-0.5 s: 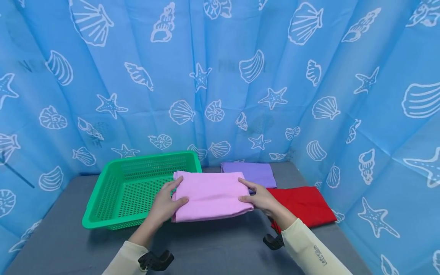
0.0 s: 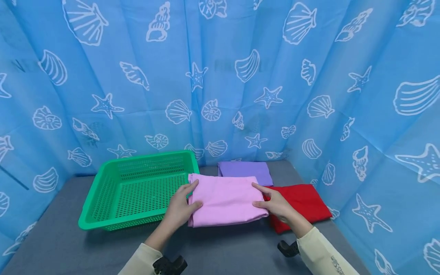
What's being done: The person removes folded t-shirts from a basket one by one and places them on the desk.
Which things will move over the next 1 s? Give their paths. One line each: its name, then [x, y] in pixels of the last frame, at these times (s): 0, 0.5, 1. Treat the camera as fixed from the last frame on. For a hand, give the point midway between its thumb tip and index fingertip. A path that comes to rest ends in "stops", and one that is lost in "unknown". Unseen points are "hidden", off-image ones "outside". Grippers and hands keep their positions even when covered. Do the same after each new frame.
folded pink t-shirt: [227, 200] [241, 205] [248, 211]
left hand: [204, 191] [220, 197] [228, 206]
right hand: [256, 194] [269, 199] [274, 203]

